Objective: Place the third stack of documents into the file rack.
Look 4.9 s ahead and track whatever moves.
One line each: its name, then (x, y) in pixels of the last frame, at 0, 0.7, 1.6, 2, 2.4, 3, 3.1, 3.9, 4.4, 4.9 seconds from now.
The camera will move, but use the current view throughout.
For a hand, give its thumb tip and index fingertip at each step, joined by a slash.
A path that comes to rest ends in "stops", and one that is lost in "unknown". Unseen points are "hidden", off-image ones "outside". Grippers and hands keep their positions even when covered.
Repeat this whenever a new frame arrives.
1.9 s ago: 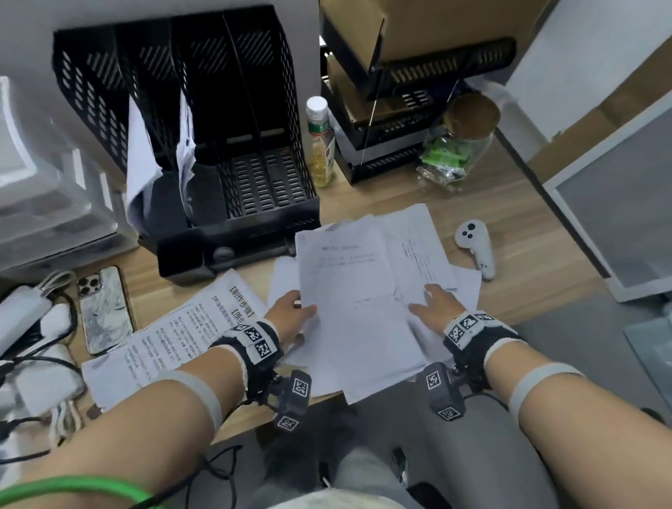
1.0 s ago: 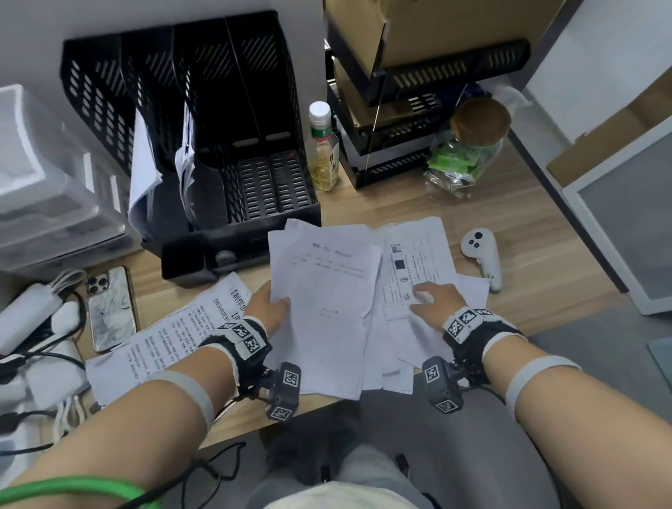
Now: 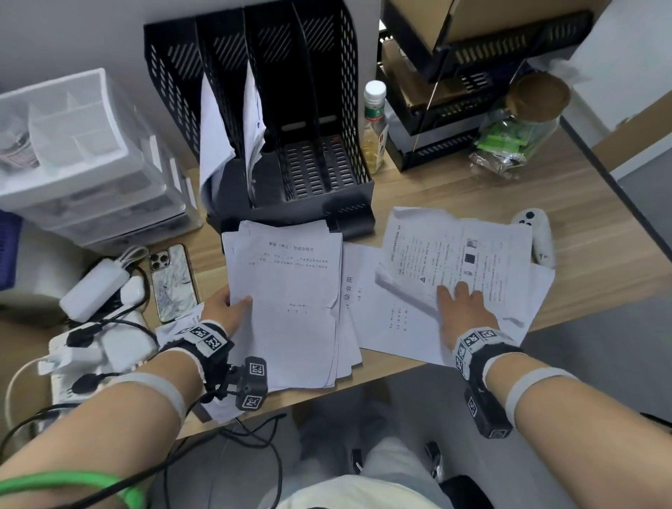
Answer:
stack of white papers with sparse text: (290, 306) (289, 302) (380, 317) (379, 310) (380, 306) (413, 284) (421, 266) (360, 239) (359, 229) (365, 197)
creased sheets with printed diagrams: (459, 264) (470, 280) (470, 280) (470, 280) (470, 280) (511, 263) (517, 273) (515, 238) stops
left hand: (247, 298)/(249, 292) (250, 297)/(247, 291) (367, 345)/(364, 361) (358, 320)/(352, 341) (352, 325)/(350, 322) (395, 295)/(399, 273) (413, 289)/(419, 272) (319, 236)/(310, 225) (318, 222)/(310, 208) (315, 175)/(316, 173)
right hand: (456, 336)/(442, 291) (422, 364)/(386, 306) (445, 350)/(467, 339) (428, 339)/(420, 335) (439, 358)/(442, 358) (490, 281)/(511, 266) (486, 272)/(504, 254) (405, 232)/(404, 231) (402, 223)/(400, 213) (402, 192)/(403, 185)

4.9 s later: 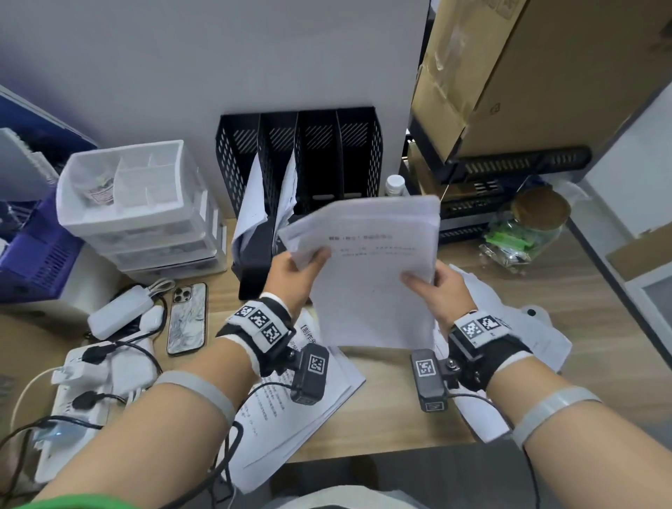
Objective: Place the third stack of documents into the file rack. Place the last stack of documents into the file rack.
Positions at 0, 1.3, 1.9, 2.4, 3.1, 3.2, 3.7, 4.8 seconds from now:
stack of white papers with sparse text: (371, 273) (375, 261) (360, 189) (339, 188) (320, 166) (323, 181) (324, 206) (324, 206)
stack of papers with bold heading: (286, 411) (286, 411) (286, 411) (286, 411) (286, 411) (286, 411) (286, 411) (440, 325)
creased sheets with printed diagrams: (514, 336) (514, 336) (514, 336) (514, 336) (514, 336) (514, 336) (514, 336) (519, 350)
left hand: (327, 250)/(329, 248) (345, 262)/(344, 263) (358, 205)/(344, 197) (321, 224)/(312, 195) (320, 235)/(308, 196) (318, 238)/(307, 203) (268, 348)/(257, 327) (397, 322)/(389, 330)
right hand: (402, 276)/(404, 269) (413, 288)/(434, 281) (360, 247)/(345, 196) (337, 213)/(329, 188) (305, 183)/(301, 135) (311, 204)/(312, 170) (344, 343)/(353, 332) (513, 376)/(510, 367)

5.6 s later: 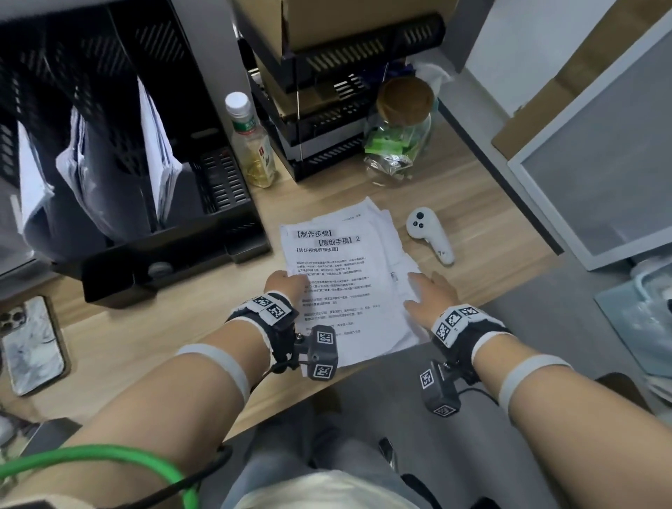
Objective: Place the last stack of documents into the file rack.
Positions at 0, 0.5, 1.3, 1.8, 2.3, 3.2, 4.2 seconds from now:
stack of papers with bold heading: (344, 289) (356, 280) (330, 254) (277, 111) (218, 94) (153, 47) (188, 103)
left hand: (301, 279)/(301, 281) (312, 265)/(310, 264) (300, 253)/(299, 237) (276, 161)/(259, 150) (203, 175)/(195, 151) (207, 155)/(157, 104) (222, 181)/(196, 157)
right hand: (408, 300)/(410, 278) (417, 300)/(409, 297) (352, 282)/(368, 262) (280, 211)/(278, 151) (248, 158)/(227, 116) (143, 87)/(134, 44) (182, 114)/(171, 88)

